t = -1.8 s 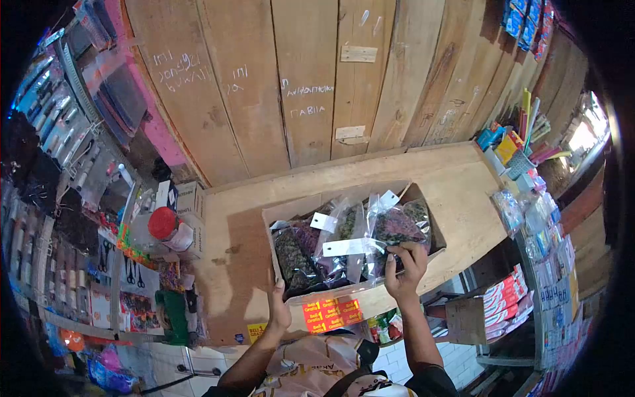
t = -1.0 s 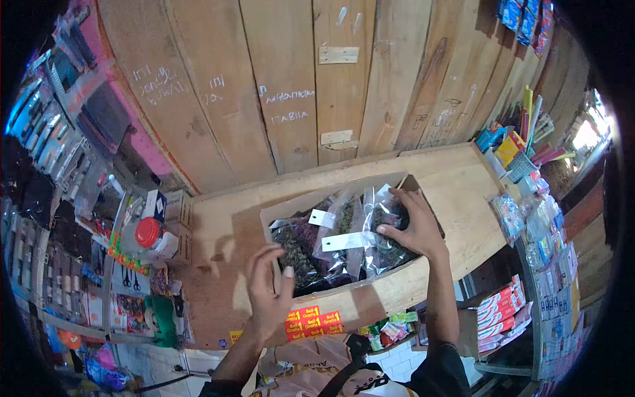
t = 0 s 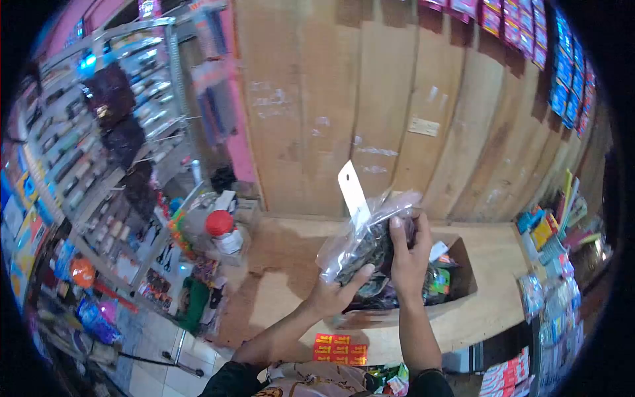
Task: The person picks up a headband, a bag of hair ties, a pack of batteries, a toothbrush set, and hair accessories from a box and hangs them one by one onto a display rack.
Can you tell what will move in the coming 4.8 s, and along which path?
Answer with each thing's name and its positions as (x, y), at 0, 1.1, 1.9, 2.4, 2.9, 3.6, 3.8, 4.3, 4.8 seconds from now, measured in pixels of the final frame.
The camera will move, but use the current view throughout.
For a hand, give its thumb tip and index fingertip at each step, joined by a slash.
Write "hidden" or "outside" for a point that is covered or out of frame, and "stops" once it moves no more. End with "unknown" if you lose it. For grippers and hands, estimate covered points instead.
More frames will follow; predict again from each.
bag of green hair ties with long tag: (369, 246) (127, 157) (140, 73) (141, 70) (121, 85) (124, 83) (116, 84) stops
left hand: (369, 272)/(360, 247) (88, 151)/(100, 131) (124, 54)/(131, 53) (123, 51)/(128, 49) (103, 82)/(93, 79) (75, 135)/(67, 125) (65, 209)/(57, 194) (166, 292)/(166, 282) (301, 324)/(304, 321)
right hand: (392, 221)/(397, 217) (81, 88)/(92, 78) (127, 9)/(133, 1) (128, 7)/(131, 1) (109, 27)/(115, 21) (107, 40)/(116, 27) (105, 75)/(113, 62) (169, 244)/(170, 231) (328, 333)/(328, 320)

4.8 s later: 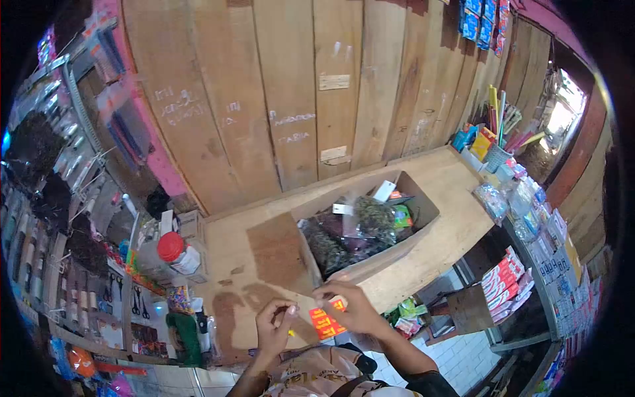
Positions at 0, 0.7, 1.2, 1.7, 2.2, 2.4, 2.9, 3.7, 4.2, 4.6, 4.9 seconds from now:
bag of green hair ties with short tag: (371, 218) (371, 218) (373, 221) (317, 210) (136, 225) (77, 217) (32, 155) (30, 96) (27, 106) (23, 115) hidden
left hand: (292, 308)/(293, 305) (355, 238)/(342, 238) (364, 236)/(352, 217) (310, 232)/(292, 202) (120, 240)/(107, 223) (60, 233)/(50, 213) unknown
right hand: (322, 305)/(315, 293) (387, 223)/(393, 202) (384, 237)/(392, 208) (333, 219)/(352, 205) (145, 190)/(160, 168) (60, 161)/(71, 152) unknown

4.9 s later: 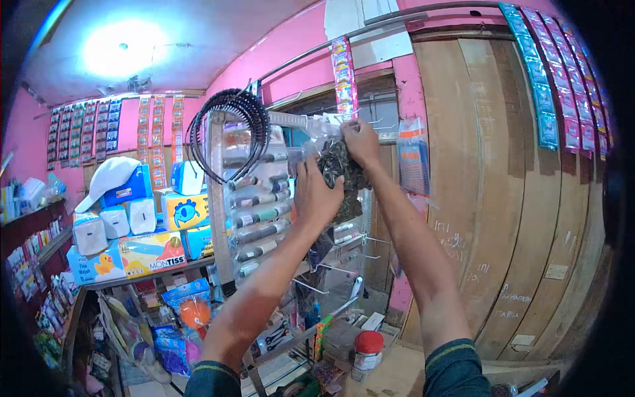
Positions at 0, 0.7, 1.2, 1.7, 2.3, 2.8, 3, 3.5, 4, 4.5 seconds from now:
bag of purple hair ties: outside outside outside outside outside outside (518, 395) (529, 387) (537, 376) (470, 366)
left hand: (339, 178)/(317, 156) (332, 203)/(312, 175) (338, 338)/(332, 314) outside outside outside outside outside/(497, 396) outside/(480, 378) outside/(437, 366)
right hand: (344, 124)/(351, 125) (356, 133)/(364, 127) (432, 296)/(437, 270) outside unknown

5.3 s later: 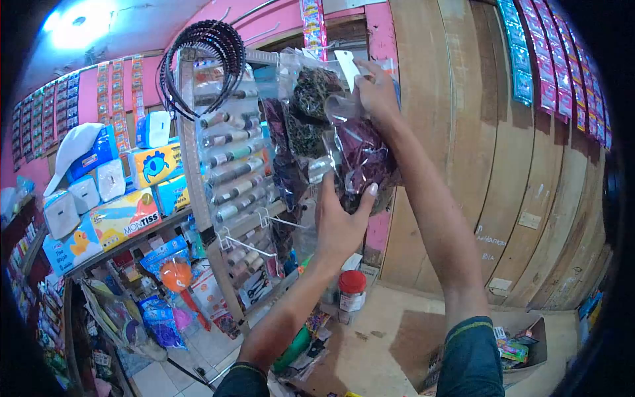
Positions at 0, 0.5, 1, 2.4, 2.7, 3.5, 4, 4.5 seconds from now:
bag of purple hair ties: (363, 151) (355, 125) (339, 126) (382, 127) stops
yellow and white battery pack: (479, 352) (479, 352) (479, 352) (479, 352) (479, 352) (479, 352) (479, 349) (498, 345)
left hand: (369, 189)/(339, 171) (359, 164)/(332, 144) (346, 171)/(321, 149) (393, 327)/(390, 332) (452, 357)/(447, 362) (478, 363)/(475, 364) (480, 360)/(479, 360) (488, 359)/(488, 344)
right hand: (357, 79)/(354, 62) (346, 61)/(340, 49) (331, 72)/(327, 56) (473, 313)/(479, 316) (514, 343)/(513, 351) (505, 363)/(506, 353) (504, 354)/(499, 347) (515, 331)/(514, 330)

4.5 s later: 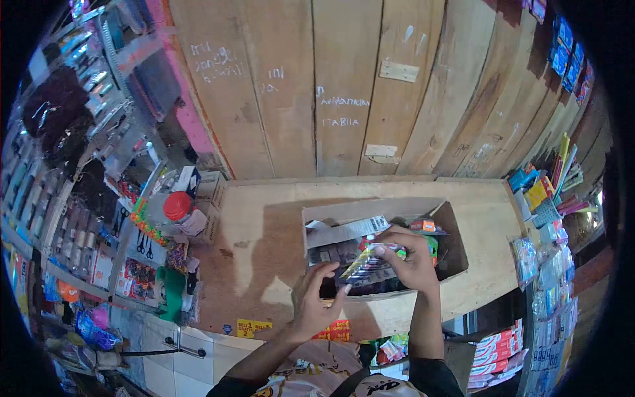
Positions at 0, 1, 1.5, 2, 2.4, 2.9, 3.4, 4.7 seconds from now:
yellow and white battery pack: (363, 261) (42, 196) hidden hidden hidden hidden hidden hidden
left hand: (346, 288)/(337, 267) (55, 244)/(39, 230) unknown
right hand: (378, 251)/(377, 246) (32, 242)/(15, 184) unknown

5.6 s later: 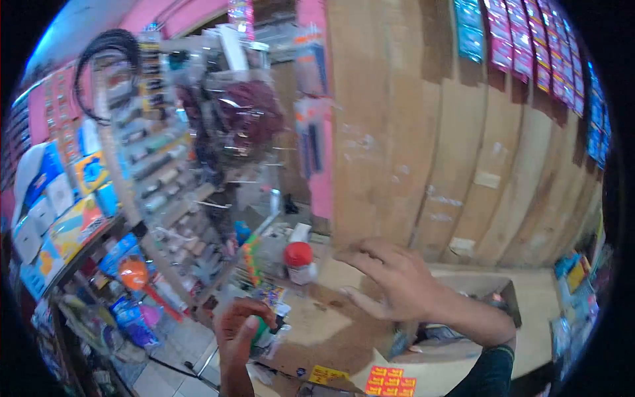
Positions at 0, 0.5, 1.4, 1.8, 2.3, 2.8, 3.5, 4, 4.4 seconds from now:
yellow and white battery pack: hidden (447, 296) (453, 297) (454, 296) (453, 293) (463, 278) (396, 190) (249, 86) (181, 66)
left hand: (254, 319)/(261, 307) (406, 316)/(408, 316) (440, 315)/(449, 309) (442, 298)/(448, 293) (439, 303)/(440, 295) (456, 287)/(454, 281) (394, 220)/(386, 192) (260, 144)/(241, 114) (190, 112)/(171, 89)
right hand: (353, 291)/(346, 257) (452, 327)/(456, 318) (458, 310)/(461, 308) (462, 304)/(471, 298) (462, 296)/(466, 291) (477, 269)/(480, 259) (407, 171)/(400, 170) (256, 51)/(247, 58) (182, 32)/(176, 45)

